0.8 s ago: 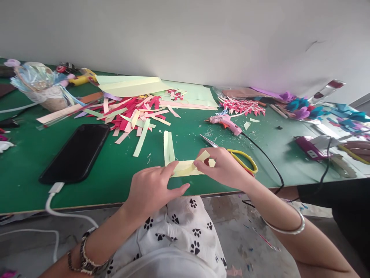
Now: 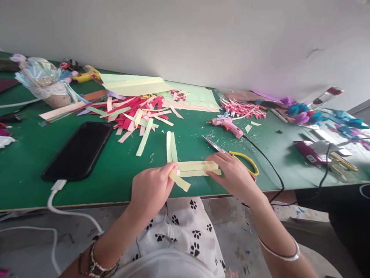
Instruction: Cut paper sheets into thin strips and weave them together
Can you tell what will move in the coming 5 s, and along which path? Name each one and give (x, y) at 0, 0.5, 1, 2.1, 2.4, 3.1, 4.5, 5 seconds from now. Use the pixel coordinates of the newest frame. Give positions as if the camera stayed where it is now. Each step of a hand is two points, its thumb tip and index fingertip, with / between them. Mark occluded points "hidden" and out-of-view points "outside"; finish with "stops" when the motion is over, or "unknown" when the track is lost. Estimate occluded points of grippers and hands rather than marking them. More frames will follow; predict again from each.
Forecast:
bunch of pale yellow paper strips: (188, 170) (186, 170) (188, 169) (184, 169) (184, 168) (184, 166) (167, 166) (162, 171)
single pale yellow paper strip: hidden hidden hidden (201, 163) (201, 163) (201, 163) (201, 163) (193, 160)
left hand: (168, 171)/(173, 169) (169, 170)/(173, 166) (169, 169)/(173, 166) (175, 170)/(174, 165) (178, 171)/(175, 164) (175, 167)/(170, 180) (174, 164)/(168, 169) (174, 163)/(173, 164)
right hand: (208, 170)/(204, 163) (209, 167)/(203, 166) (214, 162)/(209, 163) (208, 159)/(199, 159) (199, 158)/(189, 159) (181, 150)/(175, 151) (192, 147)/(186, 150) (202, 156)/(187, 159)

